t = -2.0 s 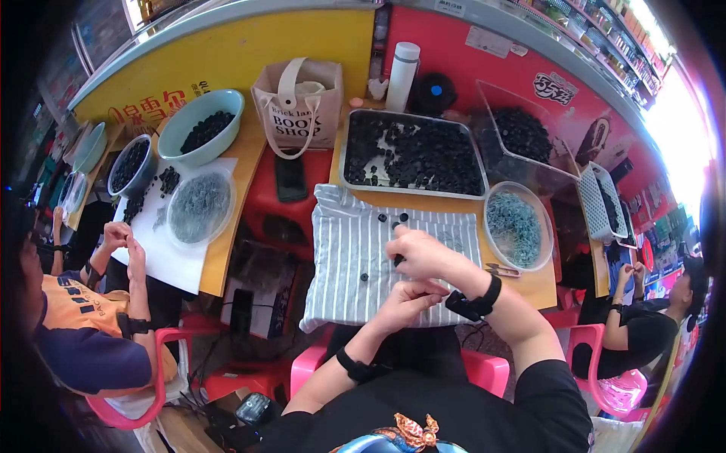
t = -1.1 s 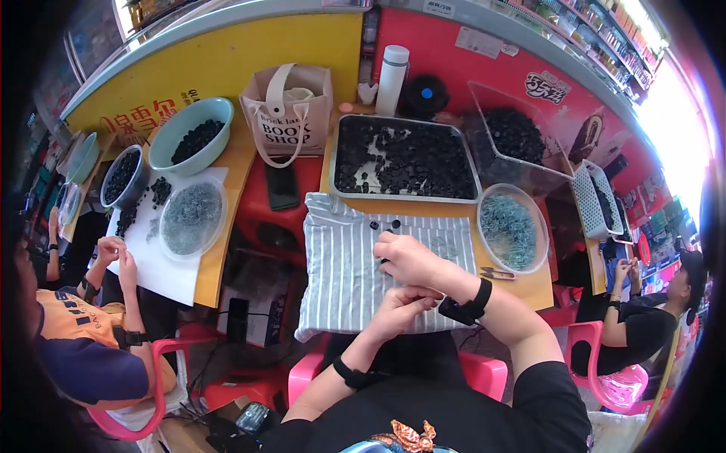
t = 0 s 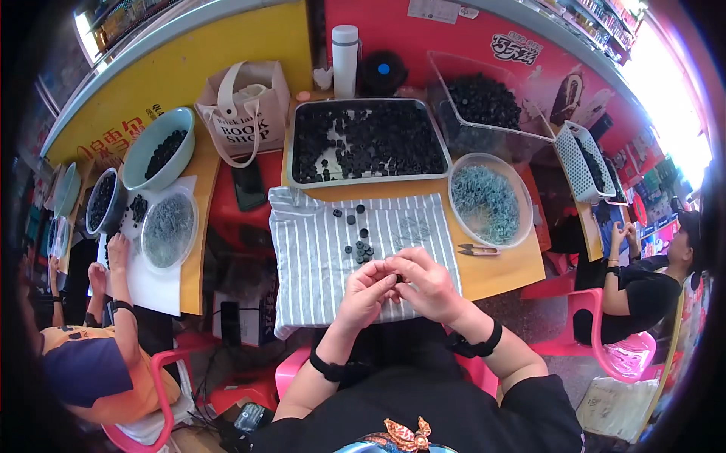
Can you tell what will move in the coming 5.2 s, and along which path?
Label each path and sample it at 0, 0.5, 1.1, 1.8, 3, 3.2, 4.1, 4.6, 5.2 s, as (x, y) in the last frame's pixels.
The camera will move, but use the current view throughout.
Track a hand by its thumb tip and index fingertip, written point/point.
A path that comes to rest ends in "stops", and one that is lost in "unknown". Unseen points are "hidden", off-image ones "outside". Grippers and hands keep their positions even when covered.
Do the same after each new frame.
small black plastic cap: (398, 277) (393, 276) (397, 279) (409, 294) (415, 314) hidden hidden (418, 323) (416, 318)
left hand: (390, 275)/(397, 266) (387, 282)/(391, 268) (391, 285)/(397, 270) (402, 298)/(410, 289) (407, 316)/(414, 310) unknown
right hand: (400, 283)/(390, 261) (404, 252)/(408, 249) (420, 263)/(414, 257) (425, 273)/(415, 266) (382, 247)/(382, 246) (382, 248)/(383, 247) (382, 250)/(382, 250) (383, 259)/(377, 255) (412, 252)/(414, 251)

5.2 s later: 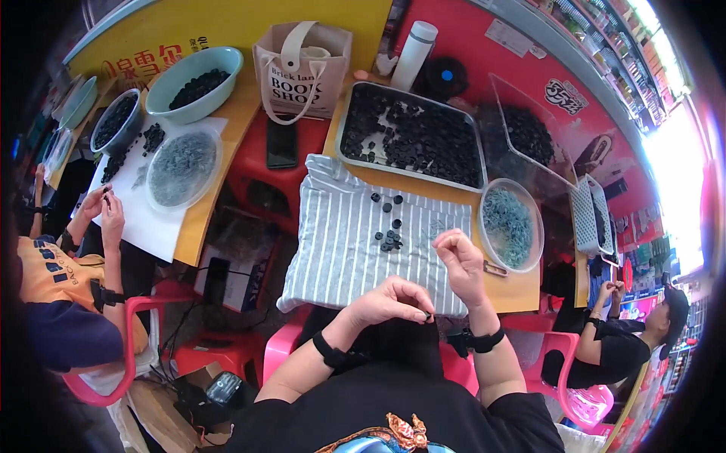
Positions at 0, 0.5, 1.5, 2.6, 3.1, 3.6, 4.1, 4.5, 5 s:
small black plastic cap: (429, 317) (428, 318) (423, 312) (411, 271) stops
left hand: (421, 318)/(429, 314) (423, 318)/(430, 314) (417, 313)/(426, 307) (401, 272)/(409, 259) (404, 276)/(411, 263) stops
right hand: (435, 253)/(439, 252) (395, 254)/(397, 248) (427, 257)/(426, 252) (423, 280)/(430, 273) (422, 281)/(426, 274) (421, 282)/(429, 277) (418, 282)/(424, 278) (417, 282)/(426, 278) (419, 288)/(421, 280)

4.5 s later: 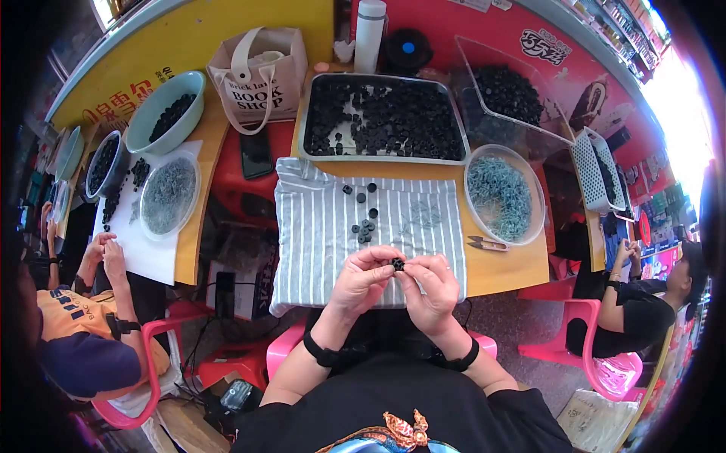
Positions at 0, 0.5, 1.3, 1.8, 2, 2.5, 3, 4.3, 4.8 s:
small black plastic cap: (398, 264) (398, 264) (397, 262) (398, 266) (397, 264) (413, 262) hidden hidden hidden
small black plastic cap: (373, 213) (373, 213) (373, 213) (373, 213) (373, 213) (373, 213) (373, 213) (399, 258) (405, 282)
left hand: (388, 269)/(394, 254) (389, 269)/(395, 255) (390, 267)/(398, 255) (397, 278)/(403, 258) (397, 276)/(402, 257) (399, 275)/(401, 243) (408, 284)/(414, 284) (391, 258)/(397, 251) (400, 285)/(406, 275)
right hand: (401, 272)/(407, 268) (405, 278)/(402, 270) (405, 275)/(400, 269) (403, 272)/(406, 267) (403, 271)/(407, 265) (415, 269)/(412, 260) (412, 210)/(405, 199) (406, 268)/(406, 261) (409, 236)/(409, 228)

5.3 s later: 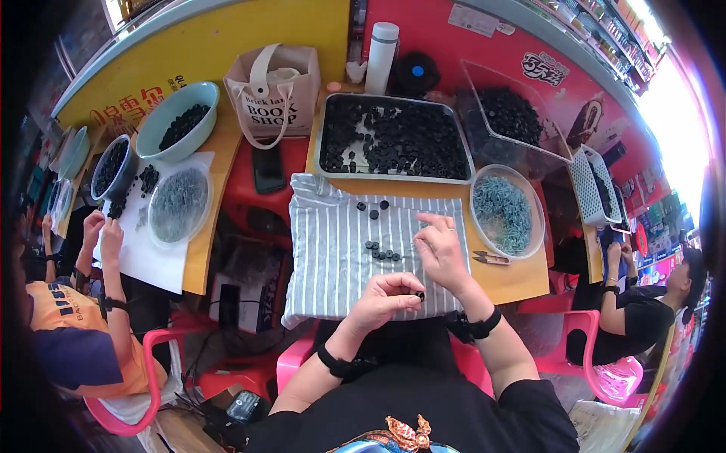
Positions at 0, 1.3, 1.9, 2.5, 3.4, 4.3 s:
small black plastic cap: (420, 296) (420, 304) (417, 305) (411, 285) (409, 279) (411, 280)
left hand: (415, 300)/(420, 290) (415, 310)/(423, 300) (407, 306)/(415, 298) (398, 289)/(406, 279) (398, 284)/(404, 270) (399, 286)/(407, 273)
right hand: (419, 243)/(419, 242) (401, 255)/(402, 255) (396, 269)/(393, 255) (437, 270)/(433, 265) (416, 289)/(424, 282) (415, 290)/(418, 281)

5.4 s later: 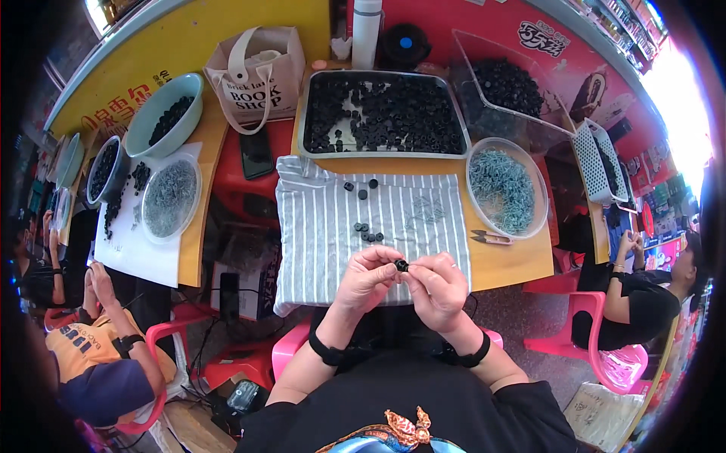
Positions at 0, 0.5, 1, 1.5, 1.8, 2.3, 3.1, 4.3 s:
small black plastic cap: (379, 237) (379, 237) (379, 237) (379, 237) (379, 237) (379, 237) (397, 238) (414, 252)
left hand: (390, 267)/(395, 253) (391, 269)/(397, 257) (391, 267)/(398, 256) (396, 271)/(402, 255) (395, 266)/(402, 252) (395, 264)/(405, 242) (410, 283)/(413, 288) (402, 275)/(407, 278)
right hand: (409, 275)/(412, 270) (410, 278)/(406, 272) (398, 270)/(408, 268) (399, 265)/(410, 260) (399, 260)/(405, 253) (479, 174)/(485, 159) (398, 244)/(400, 238) (410, 229)/(415, 225)

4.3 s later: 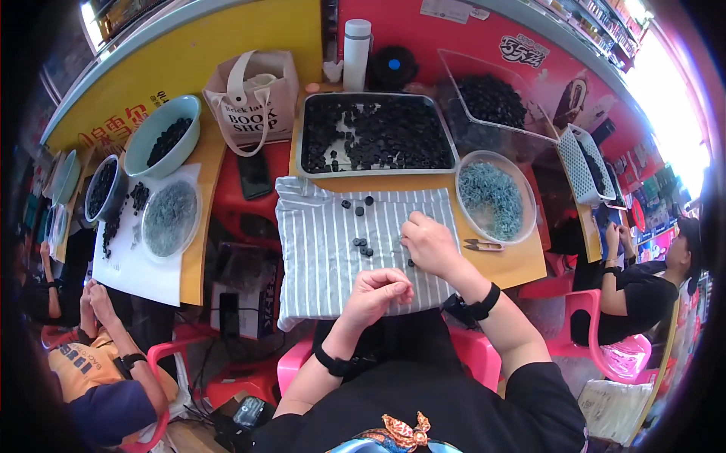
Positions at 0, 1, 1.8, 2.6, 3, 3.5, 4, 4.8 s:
small black plastic cap: (360, 211) (360, 211) hidden (392, 254) (397, 262) (399, 265) stops
left hand: (401, 285)/(407, 287) (389, 274)/(396, 274) (360, 219)/(366, 209) (381, 259)/(389, 245) (388, 267)/(395, 251) (389, 269)/(397, 254) stops
right hand: (406, 242)/(411, 238) (416, 260)/(417, 258) (417, 272)/(416, 263) (426, 267)/(429, 261) (410, 272)/(414, 265) (407, 271)/(409, 265) (407, 273)/(411, 267) (402, 275)/(409, 269)

